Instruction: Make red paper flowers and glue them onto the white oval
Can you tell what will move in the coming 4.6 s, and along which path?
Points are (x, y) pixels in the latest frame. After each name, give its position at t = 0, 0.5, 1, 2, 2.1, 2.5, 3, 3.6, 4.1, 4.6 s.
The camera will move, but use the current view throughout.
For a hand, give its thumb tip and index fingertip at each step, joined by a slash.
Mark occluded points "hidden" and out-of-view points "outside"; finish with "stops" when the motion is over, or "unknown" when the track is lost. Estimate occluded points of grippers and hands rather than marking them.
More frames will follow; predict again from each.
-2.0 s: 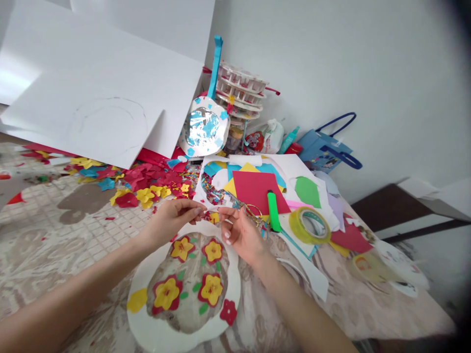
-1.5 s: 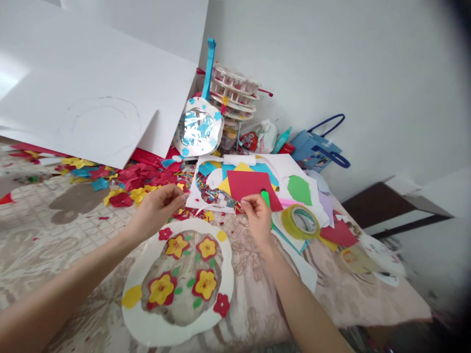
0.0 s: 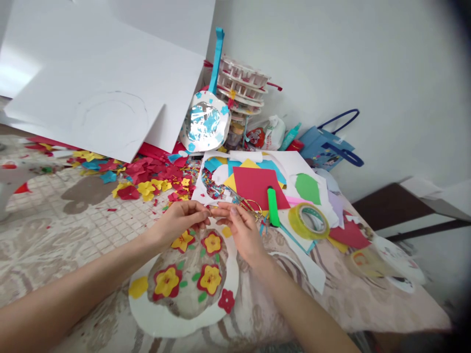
right hand: (233, 209)/(220, 205) (241, 204)/(231, 201) (258, 198)/(251, 196) (247, 205)/(240, 203) (246, 205)/(239, 204) (242, 207)/(236, 207) (242, 207)/(235, 207) (232, 209)/(227, 203) (229, 207)/(222, 201) (231, 205)/(225, 199)

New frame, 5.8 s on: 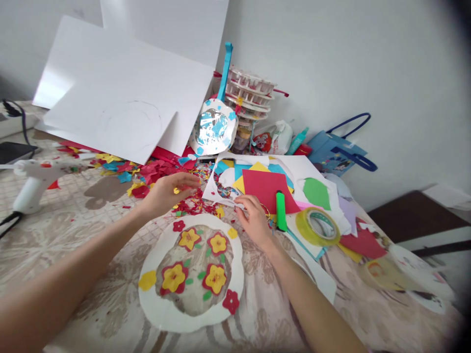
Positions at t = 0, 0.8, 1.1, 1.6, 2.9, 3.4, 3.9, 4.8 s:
left hand: (196, 189)/(199, 181) (179, 182)/(179, 185) (171, 174)/(168, 175) (205, 201)/(201, 197) (191, 192)/(189, 194) (175, 181)/(172, 182) (168, 179)/(164, 181) (190, 212)/(186, 220)
right hand: (240, 208)/(233, 203) (240, 209)/(233, 205) (240, 209)/(233, 204) (224, 215)/(217, 210) (240, 206)/(236, 203) (240, 206)/(240, 197) (200, 186)/(193, 176) (237, 218)/(231, 223)

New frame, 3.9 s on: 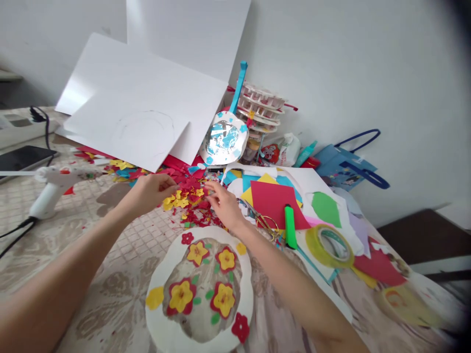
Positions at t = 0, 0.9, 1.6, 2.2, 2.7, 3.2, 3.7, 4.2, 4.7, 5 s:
left hand: (180, 190)/(176, 191) (201, 225)/(196, 233) (193, 211)/(194, 215) unknown
right hand: (211, 198)/(205, 187) (247, 233)/(241, 238) (251, 229)/(251, 239) (251, 228)/(250, 242) (250, 229)/(249, 243) (250, 227)/(249, 241) (225, 228)/(216, 220) (223, 231)/(214, 225) (223, 229)/(220, 230) (227, 235)/(218, 224)

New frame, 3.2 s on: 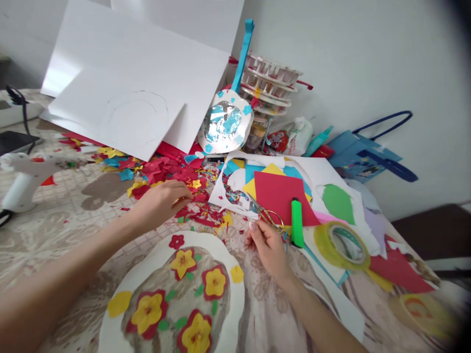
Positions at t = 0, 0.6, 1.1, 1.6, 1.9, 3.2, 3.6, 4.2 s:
white hot glue gun: (32, 175) (32, 175) (32, 175) (32, 175) (32, 175) hidden hidden (195, 238)
small red paper piece: hidden (212, 215) (211, 218) (215, 221) (213, 221) (235, 243) (241, 273) (238, 289)
right hand: (251, 225)/(249, 240) (222, 226)/(211, 216) (218, 230)/(209, 222) (220, 226)/(216, 228) (224, 233)/(213, 222) (241, 246)/(235, 245) (250, 276)/(243, 278) (249, 294)/(241, 298)

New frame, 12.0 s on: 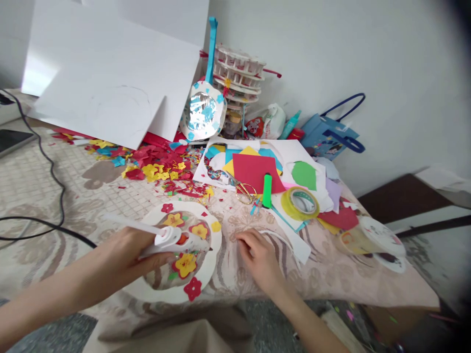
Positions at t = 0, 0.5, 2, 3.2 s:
right hand: (241, 245)/(232, 241) (248, 237)/(238, 236) (243, 241)/(234, 241) (239, 256)/(229, 254)

